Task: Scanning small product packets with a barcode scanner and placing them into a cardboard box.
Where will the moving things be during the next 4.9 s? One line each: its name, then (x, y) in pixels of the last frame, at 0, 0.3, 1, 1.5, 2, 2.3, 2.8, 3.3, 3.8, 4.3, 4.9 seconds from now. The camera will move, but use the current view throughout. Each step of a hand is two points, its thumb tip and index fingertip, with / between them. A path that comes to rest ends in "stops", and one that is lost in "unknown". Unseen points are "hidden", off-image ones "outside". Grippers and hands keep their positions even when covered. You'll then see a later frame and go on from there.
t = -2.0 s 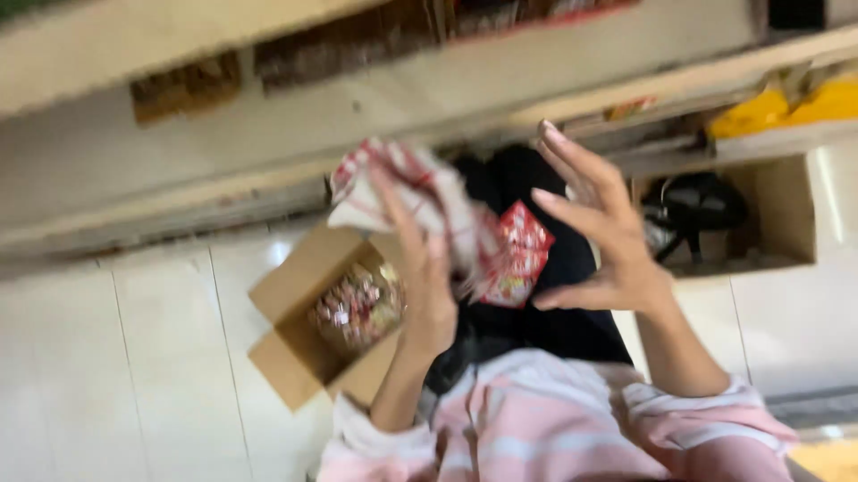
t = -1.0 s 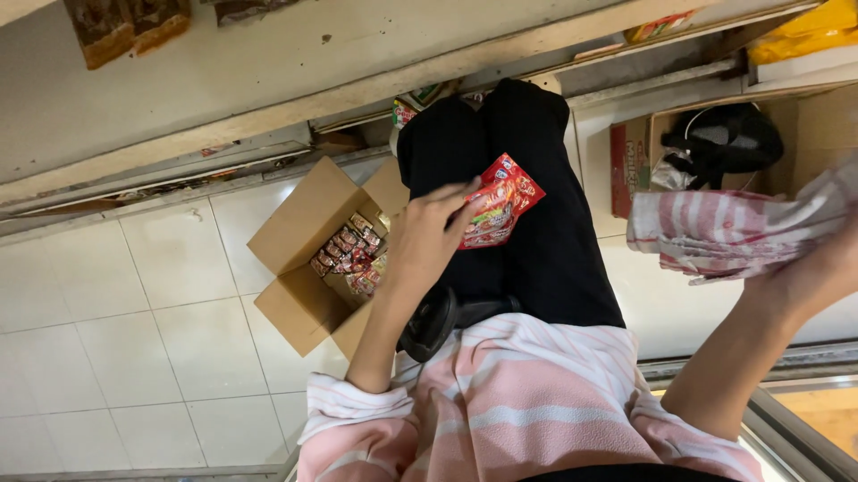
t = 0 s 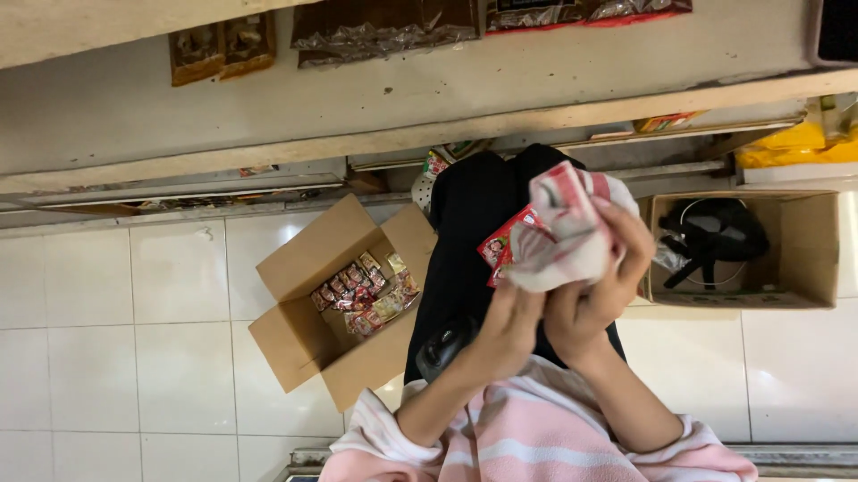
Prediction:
white and red checked cloth: (570, 234) (589, 234) (534, 269) (545, 271) (611, 186) (545, 200) (421, 157) (424, 211) (439, 212) (735, 207) (756, 217)
small red seasoning packet: (507, 245) (517, 257) (464, 230) (512, 226) (538, 264) (569, 277) (501, 220) hidden hidden hidden hidden
small red seasoning packet: (507, 245) (507, 245) (507, 245) (507, 245) (507, 245) (507, 245) (507, 245) (507, 245) (507, 245) (547, 242) (535, 235)
left hand: (527, 282)/(560, 260) (480, 245)/(527, 240) (488, 259)/(453, 166) (490, 272)/(530, 205) (531, 268)/(559, 255) (550, 250)/(577, 260) (423, 215)/(473, 183) (393, 212)/(421, 183) (426, 204)/(394, 160) (561, 253)/(570, 225) (520, 230)/(510, 230)
right hand: (563, 252)/(575, 221) (636, 205)/(612, 194) (538, 268)/(558, 261) (511, 282)/(572, 229) (616, 187)/(617, 173) (549, 207)/(559, 188) (530, 249)/(545, 229) outside outside (738, 245)/(780, 222) (760, 244)/(820, 237)

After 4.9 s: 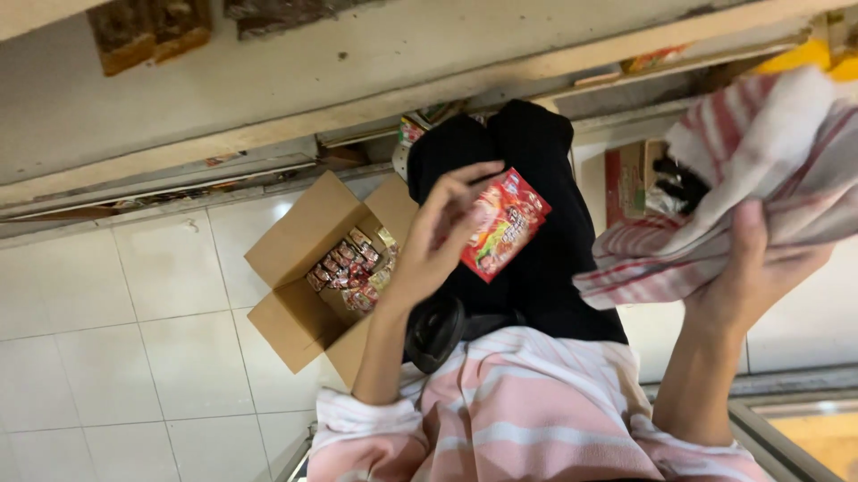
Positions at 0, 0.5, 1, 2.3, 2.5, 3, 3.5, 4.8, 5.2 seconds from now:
white and red checked cloth: (744, 181) (524, 218) (582, 182) (552, 216) (595, 190) (522, 238) (567, 259) (347, 180) (358, 182)
small red seasoning packet: (501, 224) (488, 251) (460, 309) (534, 299) (485, 277) (452, 281) (450, 268) hidden hidden
left hand: (488, 218)/(479, 217) (501, 273)/(519, 230) (464, 259)/(509, 204) (554, 297)/(551, 227) (492, 270)/(508, 205) (438, 269)/(419, 166) (456, 222)/(468, 194) (378, 205)/(372, 185) (385, 202)/(387, 186)
right hand: (748, 212)/(815, 198) (521, 253)/(537, 194) (645, 136)/(583, 122) (562, 226)/(540, 178) (665, 156)/(638, 146) (510, 254)/(515, 220) (624, 204)/(607, 173) unknown

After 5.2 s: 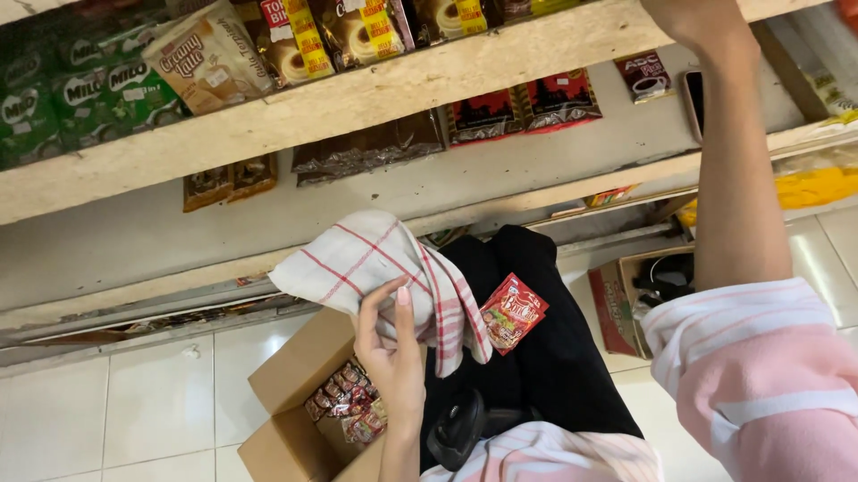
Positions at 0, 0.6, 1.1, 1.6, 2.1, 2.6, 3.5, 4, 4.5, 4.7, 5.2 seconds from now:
white and red checked cloth: (382, 281) (368, 277) (443, 261) (459, 261) (489, 264) (556, 271) (576, 287) (547, 338) (577, 350) (540, 309) (564, 312)
small red seasoning packet: (511, 313) (511, 313) (525, 287) (544, 284) (464, 334) (412, 303) (493, 341) (506, 327) (460, 309) (490, 336) (475, 336)
left hand: (402, 295)/(403, 285) (372, 289)/(365, 272) (447, 307)/(450, 287) (491, 312)/(468, 282) (499, 341)/(501, 314) (450, 308)/(445, 276) (475, 349)/(503, 344) (477, 344)/(506, 317) (437, 344)/(467, 316) (489, 371)/(516, 378) (461, 345)/(490, 331)

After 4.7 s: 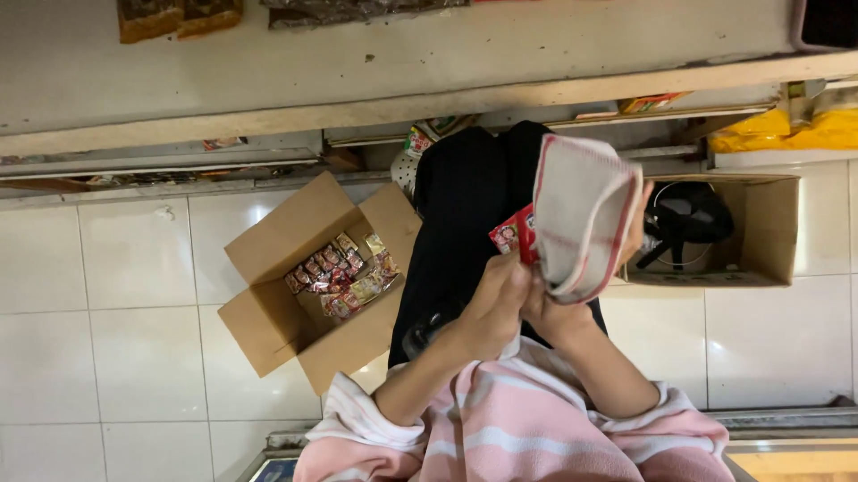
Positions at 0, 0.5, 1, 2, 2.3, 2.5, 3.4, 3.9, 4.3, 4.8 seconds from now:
white and red checked cloth: (583, 214) (623, 221) (574, 274) (525, 194) (385, 93) (379, 97) (282, 133) (305, 124) (303, 132) (366, 97)
small red seasoning packet: (527, 236) (525, 233) (539, 226) (500, 187) (501, 178) (592, 103) outside outside hidden hidden
small red seasoning packet: (505, 236) (505, 236) (505, 236) (505, 236) (505, 236) (505, 236) (505, 236) (505, 236) (505, 236) (564, 216)
left hand: (516, 274)/(540, 284) (495, 242)/(530, 230) (519, 247)/(542, 230) (472, 190)/(504, 187) (470, 189)/(462, 155) (463, 179)/(455, 157) (335, 167)/(334, 153) (361, 161)/(360, 152) (352, 170)/(350, 163) (415, 176)/(422, 159)
right hand: (528, 274)/(541, 244) (578, 235)/(610, 192) (589, 213)/(577, 206) (692, 81)/(651, 74) (570, 189)/(590, 129) (646, 104)/(667, 73) outside outside unknown

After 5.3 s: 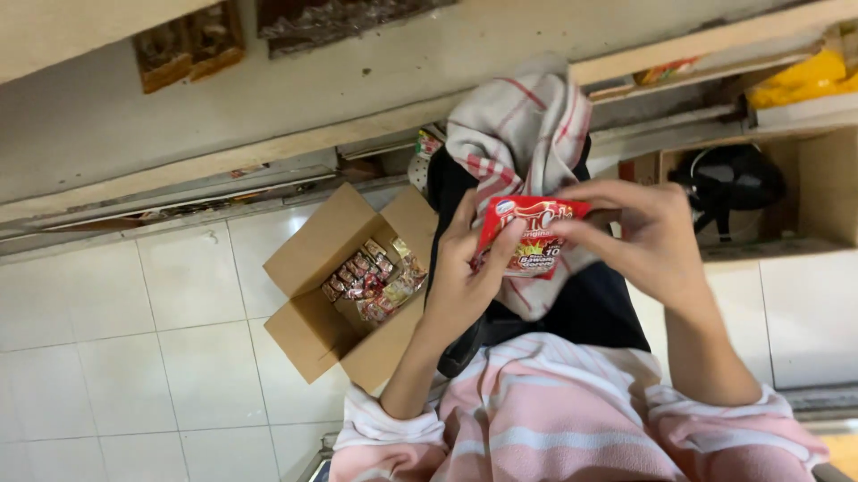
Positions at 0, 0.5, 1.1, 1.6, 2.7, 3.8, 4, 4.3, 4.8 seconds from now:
white and red checked cloth: (523, 147) (626, 183) hidden (727, 342) (498, 298) (555, 179) (519, 204) (480, 246) (456, 236)
small red seasoning packet: (531, 236) (477, 213) (502, 247) (485, 225) (424, 212) (516, 297) (398, 254) (390, 284) (358, 245)
left hand: (528, 242)/(524, 217) (476, 224)/(492, 211) (509, 269)/(545, 274) (484, 239)/(502, 196) (475, 234)/(392, 182) (496, 275)/(502, 252) (398, 232)/(379, 245) (375, 253)/(353, 260) (367, 241)/(337, 215)
right hand: (570, 222)/(568, 201) (682, 157)/(653, 134) (510, 272)/(579, 196) (584, 222)/(582, 179) (529, 234)/(572, 211) (610, 104)/(584, 147) (508, 143)/(516, 134) (481, 224)/(488, 178) (504, 363)/(512, 305)

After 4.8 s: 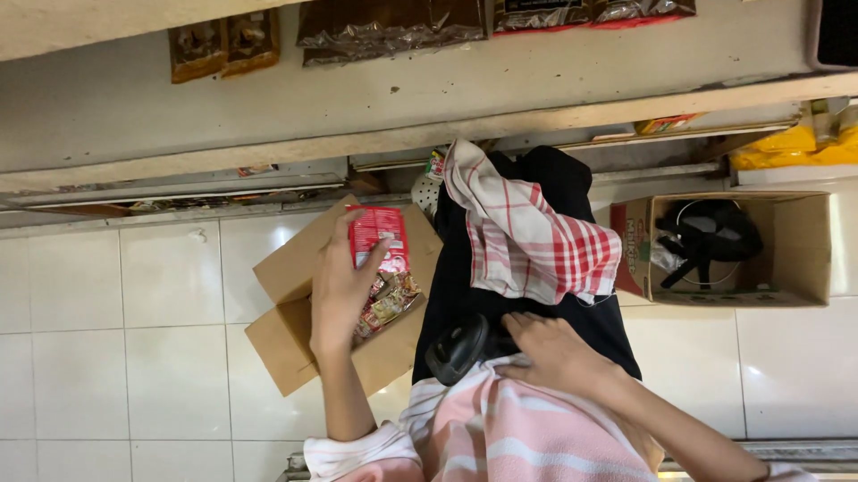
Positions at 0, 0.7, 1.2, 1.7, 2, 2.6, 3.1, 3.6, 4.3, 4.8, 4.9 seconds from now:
black barcode scanner: (461, 348) (468, 339) (571, 212) (591, 222) (560, 238) (537, 253) (536, 253) (538, 250) (531, 256) (522, 257) (500, 277)
small red seasoning packet: (378, 241) (384, 210) (385, 197) (417, 170) (425, 169) (420, 168) (420, 168) (419, 168) (422, 171) (419, 170) (414, 170)
left hand: (385, 238)/(358, 210) (385, 221)/(366, 218) (383, 207)/(382, 201) (405, 201)/(415, 177) (412, 200)/(420, 177) (407, 199)/(418, 173) (407, 201)/(421, 178) (407, 201)/(419, 178) (408, 203)/(420, 181) (406, 204)/(418, 181) (403, 204)/(409, 178)
right hand: (502, 374)/(514, 318) (498, 364)/(498, 353) (607, 224)/(547, 244) (606, 274)/(571, 247) (562, 300)/(552, 279) (539, 312)/(527, 299) (539, 312)/(527, 297) (541, 310)/(528, 296) (532, 318)/(526, 308) (528, 323)/(529, 301) (522, 337)/(519, 281)

